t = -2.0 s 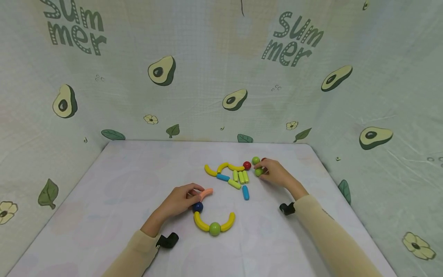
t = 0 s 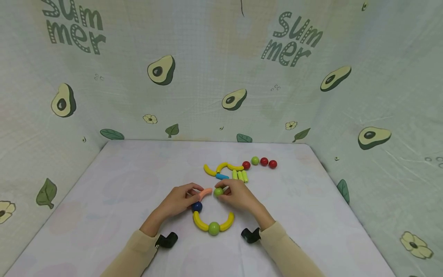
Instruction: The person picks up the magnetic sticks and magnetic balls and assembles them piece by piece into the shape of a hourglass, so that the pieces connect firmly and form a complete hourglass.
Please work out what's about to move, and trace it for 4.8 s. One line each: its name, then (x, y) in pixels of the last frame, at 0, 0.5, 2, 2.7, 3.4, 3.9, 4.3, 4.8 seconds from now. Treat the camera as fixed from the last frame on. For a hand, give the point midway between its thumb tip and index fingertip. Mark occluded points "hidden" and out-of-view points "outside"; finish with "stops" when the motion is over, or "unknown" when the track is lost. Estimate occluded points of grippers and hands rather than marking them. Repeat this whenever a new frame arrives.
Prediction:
yellow curved magnetic stick: (228, 222) (228, 222) (228, 222) (228, 222) (228, 222) (229, 214) (228, 211) (227, 208)
right hand: (217, 195) (216, 195) (225, 201) (232, 217) (231, 221) (230, 213) (227, 209) (226, 204)

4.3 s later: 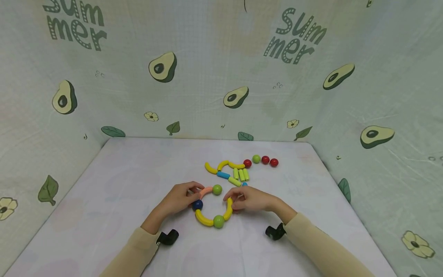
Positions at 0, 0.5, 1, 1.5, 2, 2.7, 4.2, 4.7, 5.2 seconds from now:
green magnetic ball: (219, 222) (220, 220) (222, 217) (222, 216) (223, 215) (226, 213) stops
yellow curved magnetic stick: (203, 219) (204, 218) (206, 218) (207, 218) (208, 218) (210, 216) stops
yellow curved magnetic stick: (229, 209) (228, 206) (228, 203) (227, 201) stops
right hand: (228, 207) (227, 202) (227, 198) (227, 197) (226, 196) (227, 196) (245, 189) stops

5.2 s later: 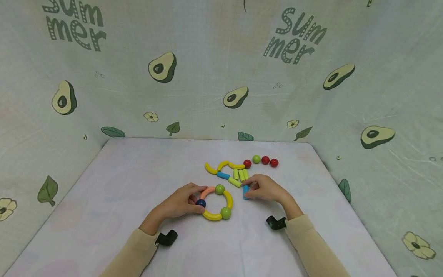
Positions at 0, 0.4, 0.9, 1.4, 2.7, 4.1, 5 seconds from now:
green magnetic ball: (219, 189) (219, 189) (219, 189) (219, 189) (219, 189) (208, 190) (207, 191)
green magnetic ball: (226, 213) (226, 213) (226, 213) (226, 213) (226, 213) (228, 203) (227, 201)
dark blue magnetic ball: (200, 204) (200, 204) (200, 204) (200, 204) (200, 204) (206, 213) (206, 213)
pink curved magnetic stick: (207, 191) (207, 191) (207, 191) (207, 191) (207, 191) (201, 199) (199, 202)
yellow curved magnetic stick: (211, 216) (211, 216) (211, 216) (211, 216) (211, 216) (221, 214) (222, 213)
short blue magnetic stick: (246, 192) (245, 192) (243, 192) (235, 183) (221, 181) (208, 181) (207, 181)
left hand: (207, 201) (207, 201) (207, 201) (207, 201) (206, 201) (204, 200) (204, 184)
right hand: (245, 193) (244, 193) (242, 192) (235, 184) (221, 183) (209, 181) (208, 181)

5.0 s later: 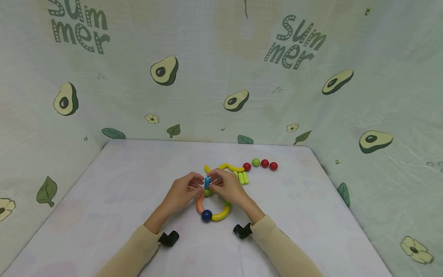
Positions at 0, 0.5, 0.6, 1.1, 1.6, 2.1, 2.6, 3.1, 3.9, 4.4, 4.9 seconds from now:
yellow curved magnetic stick: (224, 197) (224, 197) (224, 197) (224, 197) (224, 197) (224, 197) (224, 197) (224, 197) (224, 197) (224, 197) (218, 190)
short light green magnetic stick: (246, 178) (246, 178) (246, 178) (246, 178) (246, 178) (247, 180) (249, 184) (249, 186) (232, 186) (230, 192) (229, 192)
right hand: (208, 183) (210, 184) (211, 184) (234, 180) (245, 181) (246, 181) (250, 186) (249, 188) (233, 188) (231, 194) (230, 194)

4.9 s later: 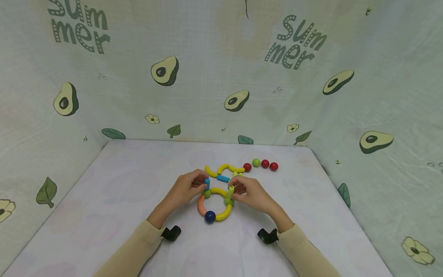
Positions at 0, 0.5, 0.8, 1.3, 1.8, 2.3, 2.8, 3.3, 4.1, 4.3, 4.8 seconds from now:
green magnetic ball: (228, 201) (229, 197) (228, 195) (226, 194) stops
short light green magnetic stick: (230, 192) (230, 188) (229, 187) (228, 185) stops
short light green magnetic stick: (234, 185) (234, 185) (234, 185) (234, 185) (234, 185) (234, 186) (236, 191) (239, 193) (242, 185) (238, 183) (221, 197)
left hand: (208, 184) (206, 188) (205, 188) (202, 187) stops
right hand: (231, 195) (230, 189) (230, 189) (233, 186) (233, 187) (232, 188) (237, 193) (240, 196) (242, 188) (238, 187) (220, 200)

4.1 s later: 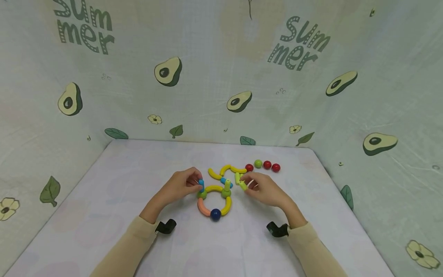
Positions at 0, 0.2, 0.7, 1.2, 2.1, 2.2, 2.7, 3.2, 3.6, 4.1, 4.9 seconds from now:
short light green magnetic stick: (244, 185) (240, 184) (223, 197) (217, 203) (216, 206) stops
right hand: (244, 189) (240, 188) (222, 201) (217, 207) (217, 211) (217, 211) (217, 211) (233, 193) (263, 173) (278, 168) (278, 171)

